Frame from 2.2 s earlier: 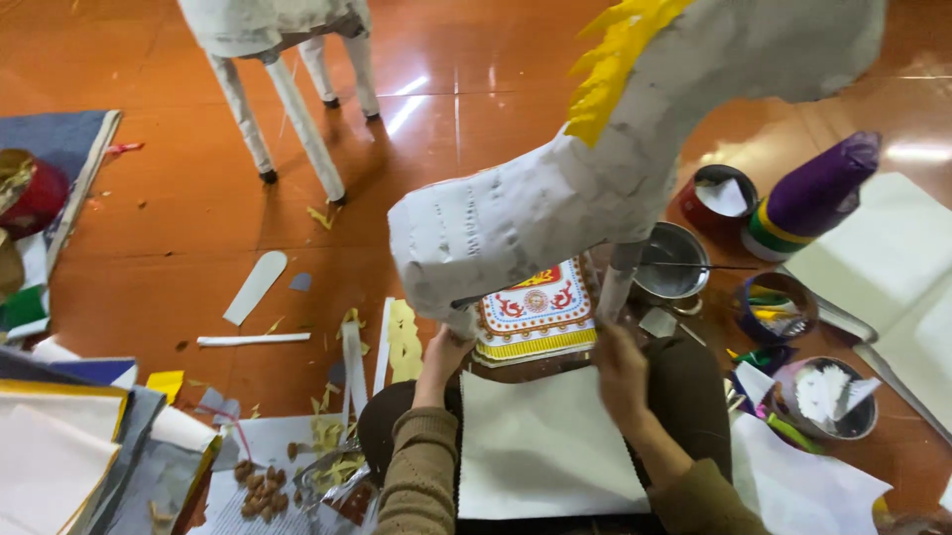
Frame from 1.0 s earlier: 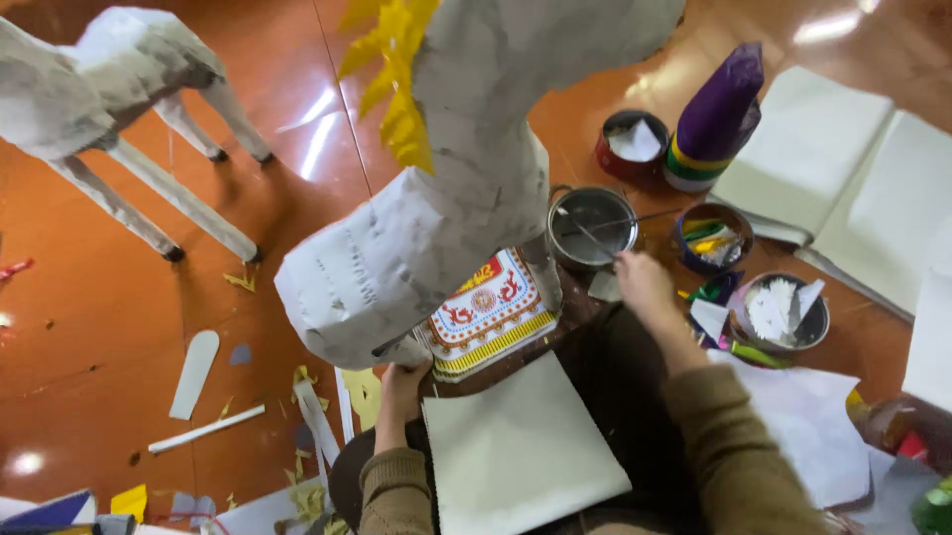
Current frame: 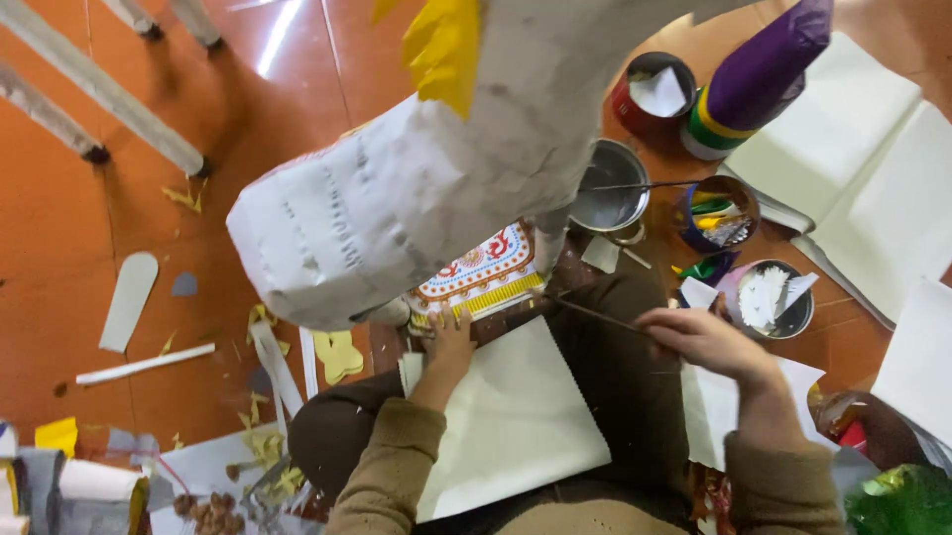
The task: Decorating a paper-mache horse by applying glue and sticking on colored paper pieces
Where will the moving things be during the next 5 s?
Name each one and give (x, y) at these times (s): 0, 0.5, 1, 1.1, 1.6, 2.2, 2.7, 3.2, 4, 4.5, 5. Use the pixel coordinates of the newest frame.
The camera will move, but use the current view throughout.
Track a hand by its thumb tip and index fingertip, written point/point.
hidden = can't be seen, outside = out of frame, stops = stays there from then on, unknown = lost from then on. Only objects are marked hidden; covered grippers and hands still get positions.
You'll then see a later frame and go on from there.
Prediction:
long thin glue brush: (602, 317) (542, 292) (501, 274) (503, 277) (515, 292) (488, 302) (630, 250) (626, 234) stops
yellow scalloped paper cutout: (338, 354) (338, 354) (338, 354) (338, 354) (338, 354) (338, 354) (338, 354) (336, 339) (276, 370) (502, 440) (497, 388)
left hand: (476, 342)/(464, 311) (462, 339)/(461, 306) (463, 330)/(457, 317) (462, 310)/(458, 329) (472, 344)/(461, 310) (466, 335)/(463, 313) (356, 330)/(353, 336) (342, 340)/(299, 346) (285, 358)/(292, 349) (491, 432)/(484, 405) (465, 340)/(459, 338)
right hand: (649, 329)/(630, 325) (511, 271)/(496, 253) (525, 294)/(509, 275) (506, 273)/(499, 265) (553, 317)/(539, 302) (555, 323)/(530, 304) (652, 269)/(647, 253) (578, 238)/(580, 213) (574, 298)/(574, 301) (480, 409)/(474, 403) (503, 384)/(496, 361)

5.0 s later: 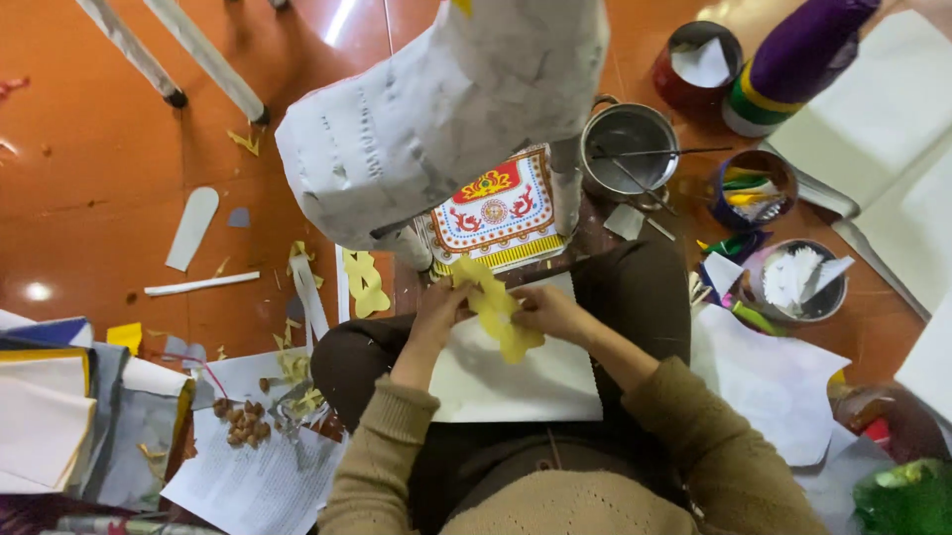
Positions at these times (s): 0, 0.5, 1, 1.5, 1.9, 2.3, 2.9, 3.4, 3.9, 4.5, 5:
red and white patterned saddle paper: (494, 213) (494, 213) (494, 213) (494, 213) (494, 213) (494, 213) (494, 213) (494, 213) (481, 225) (458, 225) (431, 277)
yellow scalloped paper cutout: (495, 309) (495, 213) (495, 222) (495, 228) (496, 232) (485, 223) stops
left hand: (475, 276)/(471, 276) (472, 188)/(469, 203) (439, 194)/(440, 209) (460, 205)/(461, 218) (472, 230)/(472, 241) (466, 313)/(468, 300) (490, 324)/(486, 330) (478, 320)/(480, 324) (479, 308)/(475, 310) (478, 284)/(472, 275) (404, 252)/(405, 252)
right hand: (507, 321)/(504, 302) (501, 221)/(502, 219) (496, 233)/(496, 228) (508, 271)/(506, 268) (502, 275)/(493, 260) (480, 297)/(478, 298) (453, 288)/(456, 285) (444, 288)/(447, 287) (460, 269)/(459, 264) (489, 214)/(492, 206) (459, 342)/(463, 341)

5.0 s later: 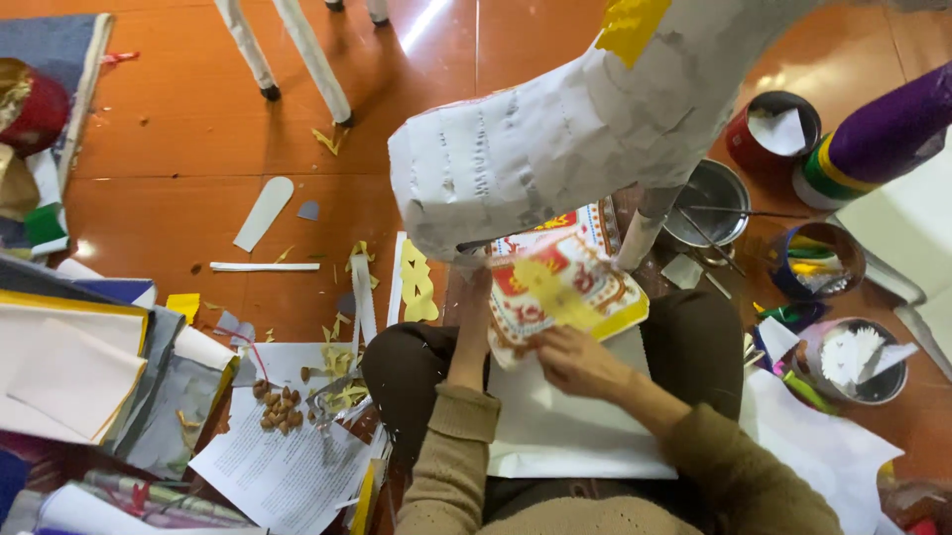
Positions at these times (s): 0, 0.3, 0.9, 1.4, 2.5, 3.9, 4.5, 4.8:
red and white patterned saddle paper: (562, 294) (555, 356) (515, 333) (517, 294) (549, 242) (579, 234) (573, 237) (564, 239)
left hand: (493, 265)/(487, 265) (494, 293)/(493, 278) (493, 295)/(494, 284) (405, 235)/(409, 237) (419, 232)/(416, 236) (557, 171)/(530, 126) (556, 170)/(530, 128) (554, 164)/(528, 117)
right hand: (537, 362)/(542, 362) (525, 406)/(512, 386) (542, 296)/(538, 290) (632, 246)/(635, 232) (690, 176)/(691, 177) (672, 177)/(691, 175) (646, 190)/(761, 79) (672, 183)/(765, 77)

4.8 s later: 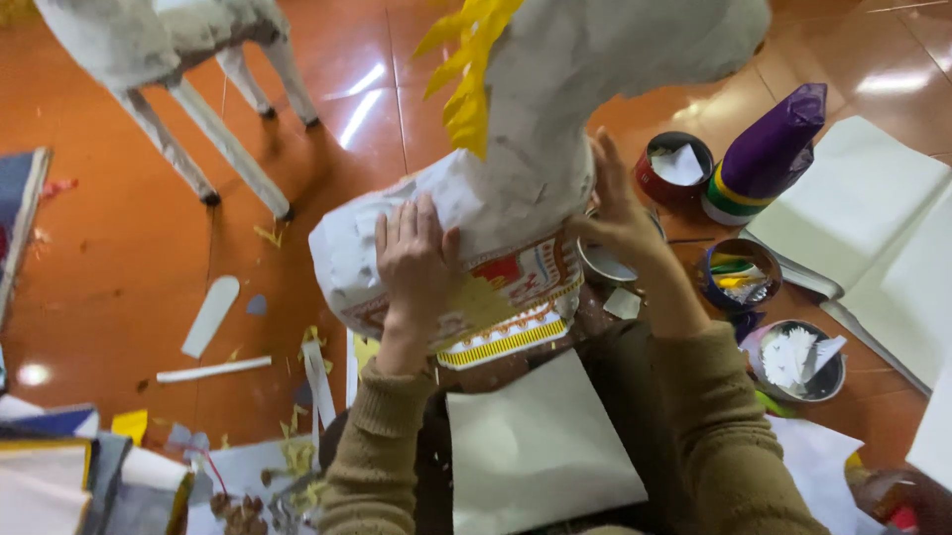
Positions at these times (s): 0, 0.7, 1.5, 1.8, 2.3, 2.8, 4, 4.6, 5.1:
long thin glue brush: (626, 258) (626, 258) (626, 258) (626, 258) (626, 258) (626, 258) (612, 268) (657, 266) (573, 344)
red and white patterned saddle paper: (476, 294) (456, 301) (441, 309) (478, 287) stops
white fringed paper tail strip: (318, 382) (318, 382) (318, 382) (318, 382) hidden hidden (340, 377) (270, 404) (467, 397)
left hand: (454, 230)/(425, 192) (347, 312)/(298, 271) (330, 310)/(292, 277) (245, 353)/(252, 358) (331, 344)/(324, 348) (311, 347)/(304, 353) (332, 354)/(338, 350) (240, 393)/(240, 379) (459, 380)/(462, 360)
right hand: (560, 229)/(609, 132) (490, 296)/(476, 272) (407, 269)/(389, 259) (500, 355)/(491, 345) (621, 329)/(624, 336) (625, 288)/(622, 267) (616, 302)/(618, 286) (646, 292)/(641, 281) (612, 386)/(606, 383)

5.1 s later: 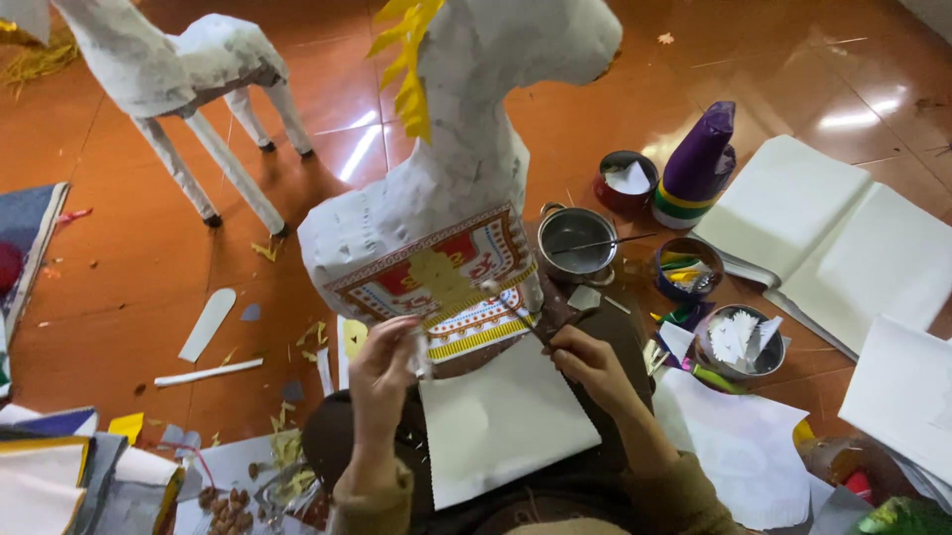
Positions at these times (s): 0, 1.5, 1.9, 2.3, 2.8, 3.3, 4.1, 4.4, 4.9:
paper-mache horse with yellow mane: (439, 201) (439, 201) (439, 201) (439, 201) (439, 201) (462, 187) (497, 144) (478, 144) (480, 139)
long thin glue brush: (524, 322) (564, 143) (620, 134) (593, 261) (611, 260) stops
white fringed paper tail strip: (418, 354) (426, 330) (384, 349) (329, 378) (322, 379) (310, 394) (369, 246) (418, 211) (437, 224)
left hand: (412, 341)/(415, 324) (422, 326)/(417, 297) (367, 340)/(356, 314) (300, 373)/(290, 356) (288, 379)/(279, 365) (262, 401)/(254, 389) (376, 255)/(371, 245) (421, 220)/(418, 208) (452, 244)/(441, 215)
right hand: (555, 353)/(550, 351) (593, 202)/(586, 181) (630, 201)/(630, 176) (609, 275)/(606, 271) (455, 362)/(454, 339) (397, 332)/(409, 331) (468, 338)/(448, 326) (444, 333)/(447, 310) (447, 331)/(446, 307)

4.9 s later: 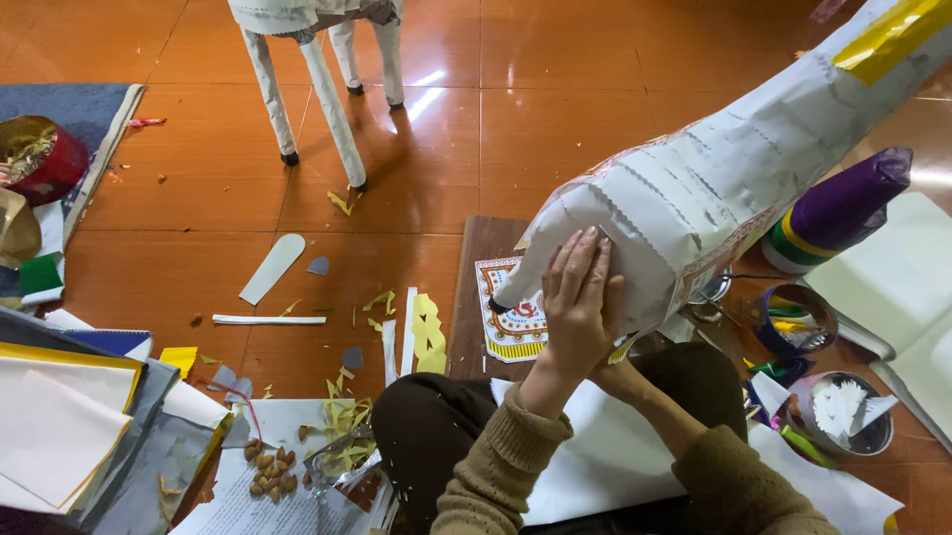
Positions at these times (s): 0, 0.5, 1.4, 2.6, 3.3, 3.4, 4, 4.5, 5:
paper-mache horse with yellow mane: (729, 175) (727, 174) (738, 182) (582, 202) (527, 205) (530, 201) (517, 182) stops
white fringed paper tail strip: (607, 253) (607, 262) (591, 276) hidden hidden hidden hidden hidden hidden
left hand: (619, 279)/(610, 242) (610, 299)/(595, 236) (555, 286)/(566, 233) (496, 322)/(491, 296) (491, 337)/(484, 326) (478, 350)/(478, 339) (472, 361)/(458, 374) (461, 361)/(448, 364) (480, 358)/(473, 363)
right hand: (546, 354)/(549, 327) (591, 378)/(589, 351) (569, 357)/(545, 345) (616, 310)/(627, 275) (663, 328)/(677, 296) (710, 358)/(715, 339) outside outside outside

